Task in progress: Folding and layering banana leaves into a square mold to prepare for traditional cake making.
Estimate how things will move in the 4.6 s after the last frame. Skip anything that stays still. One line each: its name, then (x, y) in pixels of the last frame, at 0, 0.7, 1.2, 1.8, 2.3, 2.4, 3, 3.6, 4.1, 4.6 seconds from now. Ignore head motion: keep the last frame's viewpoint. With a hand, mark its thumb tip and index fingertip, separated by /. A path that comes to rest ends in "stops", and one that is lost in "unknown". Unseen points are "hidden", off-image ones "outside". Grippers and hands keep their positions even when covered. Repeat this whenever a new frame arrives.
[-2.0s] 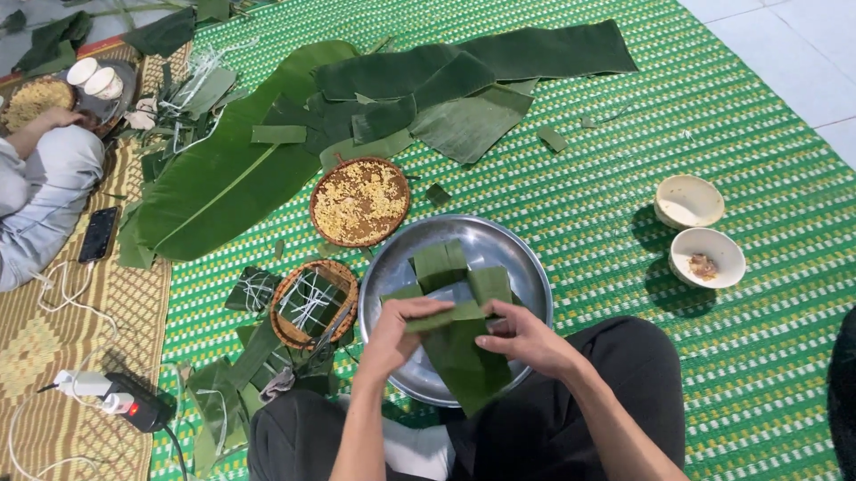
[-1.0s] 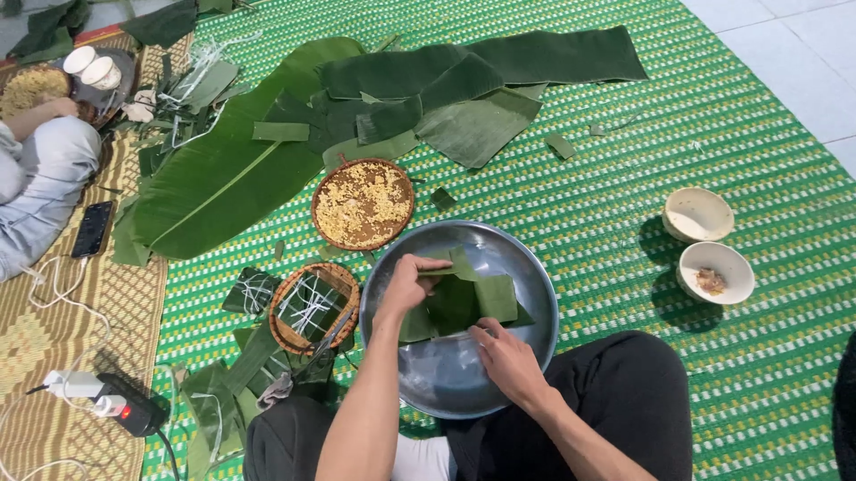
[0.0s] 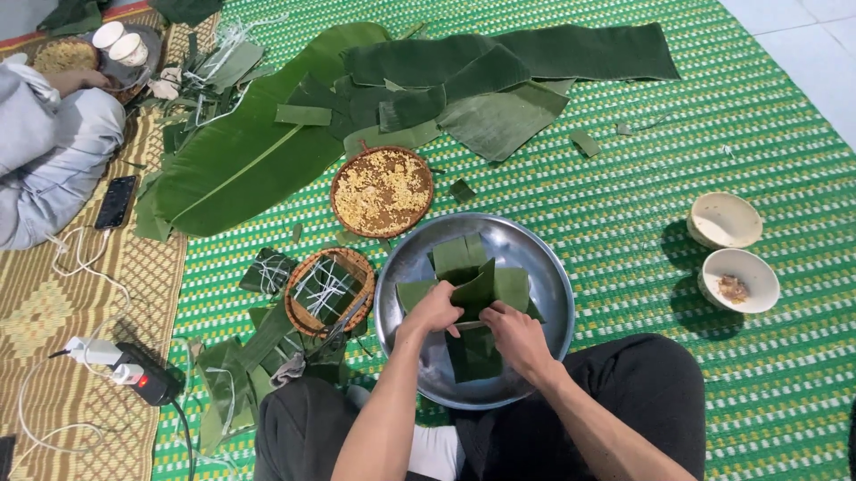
folded banana leaf strip: (472, 305) (482, 342) (485, 349) (480, 350) (481, 348) (482, 348) (482, 349) (476, 348) (476, 349) (474, 341)
left hand: (464, 309)/(463, 292) (442, 348)/(480, 334) (472, 333)/(476, 318) (458, 321)/(458, 322) (447, 308)/(452, 308) (448, 306)/(454, 303) (443, 307)/(447, 308) (442, 315)/(441, 312) (445, 319)/(445, 307) (430, 284)/(430, 283)
right hand: (491, 320)/(486, 320) (509, 325)/(487, 302) (492, 322)/(482, 316) (489, 323)/(487, 316) (490, 314)/(469, 291) (487, 315)/(465, 286) (479, 307)/(472, 302) (485, 308)/(485, 306) (484, 302)/(484, 298) (515, 257)/(511, 253)

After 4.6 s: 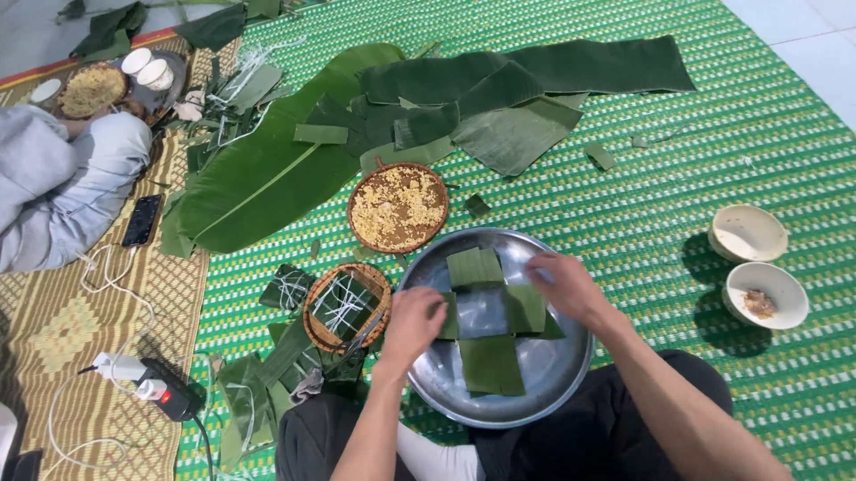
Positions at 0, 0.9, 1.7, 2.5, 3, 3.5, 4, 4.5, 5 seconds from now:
folded banana leaf strip: (491, 365) (501, 367) (495, 366) (508, 360) (539, 291) (542, 298) (550, 311) stops
left hand: (445, 306)/(445, 304) (486, 297)/(472, 294) (485, 289)/(475, 297) (496, 292)/(492, 306) (473, 292)/(475, 306) (478, 292)/(481, 310) (480, 312)/(480, 300) (490, 317)/(481, 301) (489, 307)/(475, 292)
right hand: (532, 278)/(527, 274) (486, 300)/(492, 301) (490, 287)/(499, 296) (497, 302)/(493, 312) (493, 291)/(496, 293) (493, 299)/(504, 291) (506, 318)/(508, 294) (504, 317)/(510, 293) (500, 310)/(504, 292)

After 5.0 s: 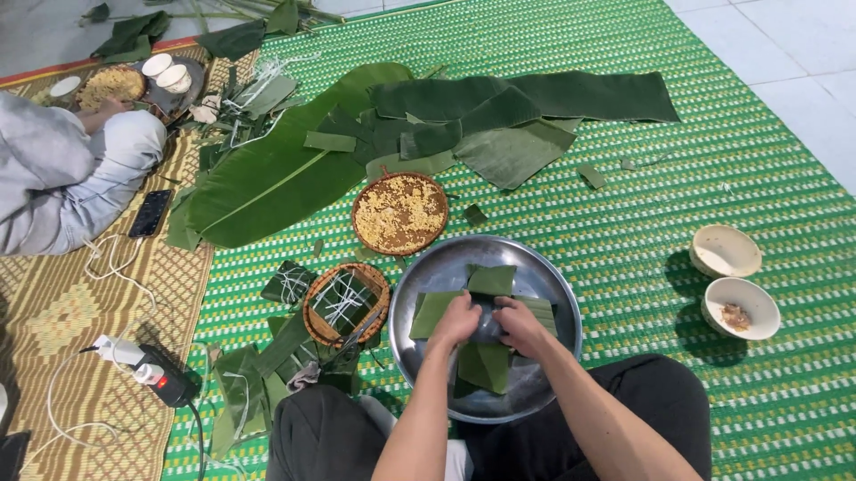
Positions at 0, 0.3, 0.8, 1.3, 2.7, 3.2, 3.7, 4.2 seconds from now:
dark rectangular banana leaf piece: (431, 140) (431, 140) (431, 140) (431, 140) (431, 140) (437, 134) (420, 221) (392, 363)
left hand: (480, 307)/(467, 295) (430, 298)/(428, 281) (326, 331)/(319, 336) (291, 360)/(270, 351) (416, 164)/(410, 156) (421, 153)/(413, 156) (417, 163)/(408, 149) (335, 378)/(330, 377)
right hand: (490, 311)/(494, 296) (517, 291)/(512, 283) (655, 293)/(659, 291) (625, 306)/(632, 313) unknown

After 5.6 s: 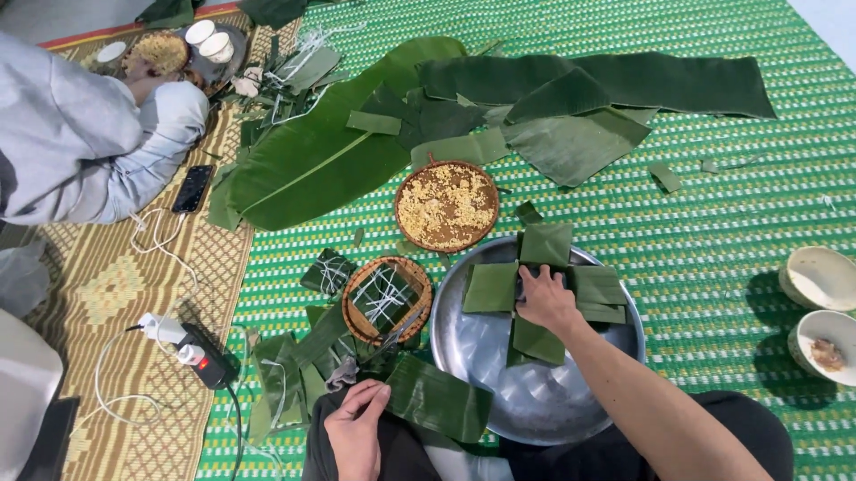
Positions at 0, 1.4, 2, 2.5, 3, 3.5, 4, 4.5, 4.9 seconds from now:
dark rectangular banana leaf piece: (439, 398) (459, 395) (542, 391) (529, 395) (528, 391) (530, 390) (549, 385) (526, 362) (534, 361)
small gray cloth: (342, 373) (342, 373) (342, 373) (342, 373) (342, 373) (336, 361) (514, 374) (541, 357) (532, 347)
left hand: (385, 395)/(386, 391) (418, 385)/(419, 381) (475, 356)/(475, 356) (327, 363)/(338, 356) (325, 361)/(323, 360) (340, 359)/(334, 363) (514, 379)/(508, 354) (546, 365)/(551, 343) (524, 357)/(529, 337)
right hand: (526, 305)/(523, 268) (560, 341)/(557, 342) (574, 387)/(577, 363) (567, 377)/(565, 365) (571, 366)/(573, 363) (569, 383)/(559, 361) (564, 372)/(562, 359) (556, 389)/(555, 348) (548, 380)/(557, 352)

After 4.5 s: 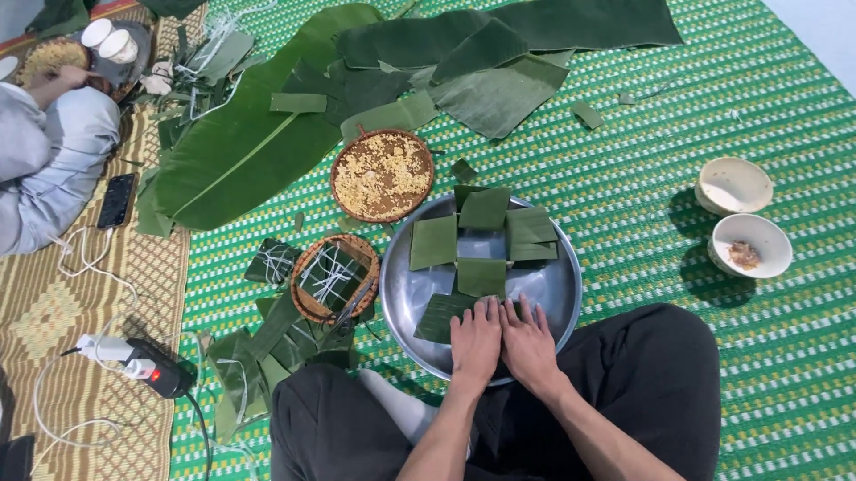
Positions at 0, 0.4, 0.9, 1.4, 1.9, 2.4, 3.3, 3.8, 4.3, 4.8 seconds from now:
dark rectangular banana leaf piece: (461, 321) (473, 319) (475, 321) (471, 315) (480, 322) stops
small gray cloth: (480, 314) (471, 306) (435, 301) (491, 309) (449, 310) (464, 331) (508, 326) (478, 321) (503, 340) (502, 346)
left hand: (490, 322)/(492, 300) (468, 317)/(471, 298) (433, 313)/(434, 294) (492, 327)/(493, 306) (447, 325)/(446, 308) (445, 324)/(456, 314) (475, 330)/(481, 321) (459, 330)/(471, 327) (481, 333)/(484, 330) (501, 344)/(503, 336)
right hand: (504, 343)/(499, 304) (498, 336)/(505, 309) (499, 337)/(505, 311) (511, 347)/(503, 308) (501, 341)/(502, 310) (500, 335)/(496, 317) (525, 333)/(517, 312) (530, 331)/(513, 315) (514, 339)/(495, 326) (511, 342)/(500, 333)

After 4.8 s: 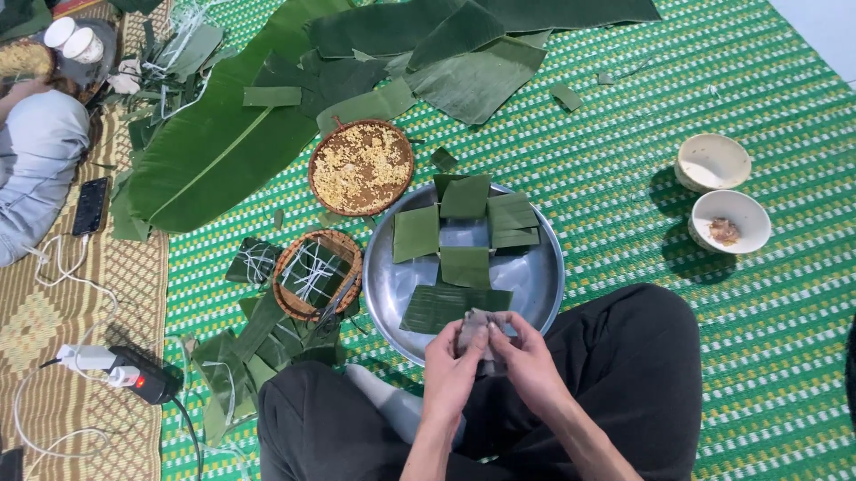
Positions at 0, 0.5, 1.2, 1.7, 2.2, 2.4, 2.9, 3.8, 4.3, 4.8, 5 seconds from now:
dark rectangular banana leaf piece: (455, 307) (450, 311) (458, 309) (463, 311) (447, 325) (430, 325) (447, 326) (445, 319) (444, 308) (459, 312) (462, 313)
small gray cloth: (481, 337) (485, 315) (458, 313) (436, 312) (365, 313) (324, 334) (334, 324) (354, 321) (475, 299) (449, 296) (429, 295)
left hand: (481, 334)/(485, 326) (482, 330)/(480, 312) (454, 326)/(455, 320) (429, 325)/(436, 319) (373, 315)/(373, 319) (319, 331)/(327, 327) (326, 323)/(336, 319) (356, 325)/(354, 320) (476, 314)/(472, 292) (447, 306)/(446, 300) (428, 303)/(430, 301)
right hand: (493, 332)/(482, 322) (500, 332)/(501, 298) (503, 329)/(502, 298) (504, 330)/(503, 299) (510, 335)/(506, 312) (474, 317)/(462, 299) (433, 323)/(420, 317) (498, 316)/(507, 297) (488, 332)/(491, 302) (489, 336)/(490, 301) (493, 340)/(491, 301)

